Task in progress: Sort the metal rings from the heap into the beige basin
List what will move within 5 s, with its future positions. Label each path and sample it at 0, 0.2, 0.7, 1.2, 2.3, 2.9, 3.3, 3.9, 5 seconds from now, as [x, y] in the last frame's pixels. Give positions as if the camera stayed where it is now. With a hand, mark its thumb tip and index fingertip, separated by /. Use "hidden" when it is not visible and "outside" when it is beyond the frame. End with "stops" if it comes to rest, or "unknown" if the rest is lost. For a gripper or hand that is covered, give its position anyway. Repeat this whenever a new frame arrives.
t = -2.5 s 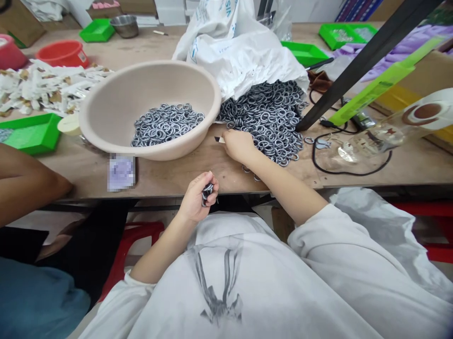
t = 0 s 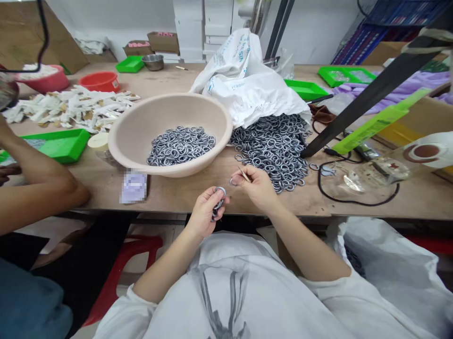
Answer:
small blade with cream handle: [245, 175] [247, 189] [234, 195] [243, 191] [253, 183] [251, 183] [255, 185] [256, 191] hidden
bunch of metal rings: [219, 201] [224, 198] [223, 201] [226, 204] [192, 117] hidden hidden hidden hidden
single metal ring: hidden hidden hidden hidden [241, 180] [238, 185] [224, 174] [235, 190] [248, 221]
left hand: [226, 191]/[221, 197] [231, 191]/[228, 193] [229, 193]/[228, 198] [233, 195]/[228, 201] [194, 121]/[198, 122] [244, 195]/[244, 181] [228, 184]/[232, 168] [236, 191]/[232, 198] [247, 211]/[240, 228]
right hand: [231, 176]/[233, 178] [231, 185]/[233, 188] [223, 199]/[219, 191] [232, 187]/[227, 192] [245, 175]/[241, 185] [245, 179]/[239, 188] [245, 185]/[241, 188] [242, 193]/[240, 199] [252, 181]/[252, 196]

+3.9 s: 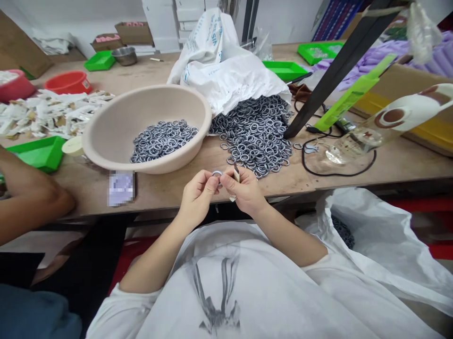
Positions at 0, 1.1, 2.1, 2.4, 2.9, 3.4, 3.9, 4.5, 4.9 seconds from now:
small blade with cream handle: [236, 174] hidden hidden hidden [245, 174] [239, 175] [235, 184] [223, 192] [239, 170]
single metal ring: [217, 176] [232, 204] hidden hidden hidden hidden hidden hidden hidden
bunch of metal rings: hidden hidden hidden hidden hidden [227, 180] [223, 186] [217, 187] [223, 195]
left hand: [218, 176]/[217, 184] [229, 194]/[226, 212] [253, 169]/[249, 145] [239, 172]/[238, 152] [222, 176]/[222, 178] [224, 179]/[224, 175] [222, 184]/[226, 191] [217, 179]/[217, 197] [225, 191]/[225, 208]
right hand: [221, 177]/[224, 184] [233, 165]/[237, 181] [258, 156]/[254, 145] [256, 156]/[250, 146] [238, 176]/[236, 169] [228, 174]/[228, 185] [221, 191]/[218, 184] [217, 198]/[226, 203] [232, 174]/[237, 181]

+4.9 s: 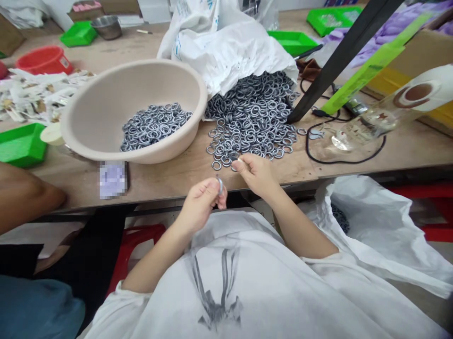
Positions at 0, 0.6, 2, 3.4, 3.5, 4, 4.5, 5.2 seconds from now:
small blade with cream handle: [238, 159] [233, 170] [216, 166] [230, 154] [222, 158] [230, 153] [222, 176] [221, 185]
bunch of metal rings: [220, 186] [222, 181] [196, 176] [215, 190] [202, 182] [199, 181] [213, 179] [214, 183]
left hand: [223, 183]/[222, 200] [223, 177]/[223, 185] [198, 170]/[197, 166] [213, 175]/[210, 196] [205, 173]/[205, 191] [200, 164]/[206, 169] [215, 172]/[217, 184] [214, 177]/[212, 189]
right hand: [231, 164]/[236, 170] [220, 172]/[227, 180] [221, 167]/[220, 168] [222, 155]/[228, 169] [214, 159]/[221, 161] [215, 155]/[218, 163] [215, 181]/[212, 173] [215, 192]/[230, 195]

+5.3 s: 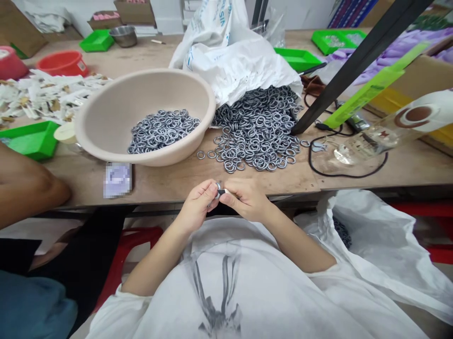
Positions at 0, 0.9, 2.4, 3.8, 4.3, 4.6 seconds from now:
small blade with cream handle: [224, 191] [209, 171] [240, 170] [237, 174] [237, 176] [233, 182]
left hand: [220, 186]/[216, 200] [180, 152]/[182, 149] [207, 178]/[213, 184] [205, 180]/[204, 188] [212, 174]/[216, 185] [228, 187]/[227, 198]
right hand: [220, 194]/[235, 200] [209, 172]/[209, 168] [229, 167]/[228, 170] [226, 170]/[224, 172] [225, 174]/[224, 177] [221, 189]/[218, 183]

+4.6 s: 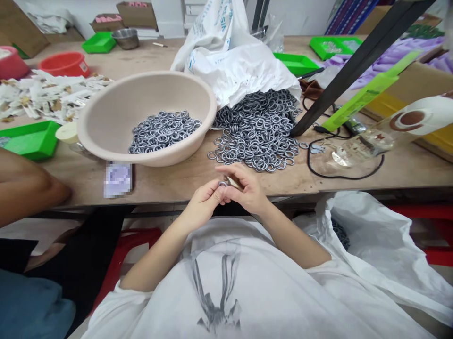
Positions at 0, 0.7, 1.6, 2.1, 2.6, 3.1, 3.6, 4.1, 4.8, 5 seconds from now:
small blade with cream handle: [234, 183] [229, 184] [235, 173] [240, 163] [233, 176] [243, 168] [234, 168] [231, 187] [238, 181] [240, 175]
bunch of metal rings: [224, 184] [216, 186] [224, 194] [211, 180] [219, 174] [221, 180] [226, 187] [219, 183] [220, 190] [217, 187]
left hand: [229, 187]/[228, 198] [214, 174]/[216, 194] [225, 184]/[223, 200] [211, 166]/[216, 173] [221, 171]/[220, 177] [223, 174]/[221, 185] [228, 180]/[224, 193] [213, 174]/[217, 182] [224, 179]/[224, 188] [224, 177]/[222, 191]
right hand: [222, 189]/[218, 183] [229, 183]/[227, 188] [220, 175]/[221, 180] [230, 164]/[233, 169] [215, 183]/[228, 180] [234, 169]/[228, 177] [230, 172]/[236, 185] [217, 194]/[222, 176] [218, 187]/[218, 175] [229, 176]/[224, 180]

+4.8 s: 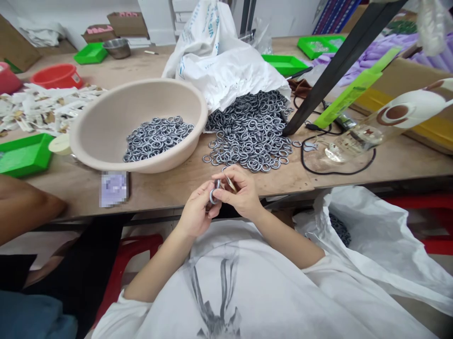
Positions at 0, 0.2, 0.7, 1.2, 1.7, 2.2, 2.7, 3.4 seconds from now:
small blade with cream handle: [231, 184] [233, 178] [220, 190] [240, 163] [227, 169] [222, 185] [215, 190] [227, 174]
bunch of metal rings: [214, 193] [211, 191] [213, 189] [216, 196] [195, 190] [213, 196] stops
left hand: [217, 182]/[219, 191] [217, 181]/[217, 194] [217, 178]/[213, 190] [220, 184]/[219, 198] [193, 176]/[201, 179] [217, 181]/[215, 193] [216, 179]/[211, 194] [223, 187]/[217, 202]
right hand: [212, 191]/[212, 179] [222, 179]/[218, 183] [215, 193]/[228, 197] [232, 164]/[237, 180] [225, 169]/[224, 173] [206, 192]/[211, 183] [211, 194]/[222, 202] [222, 175]/[225, 181]

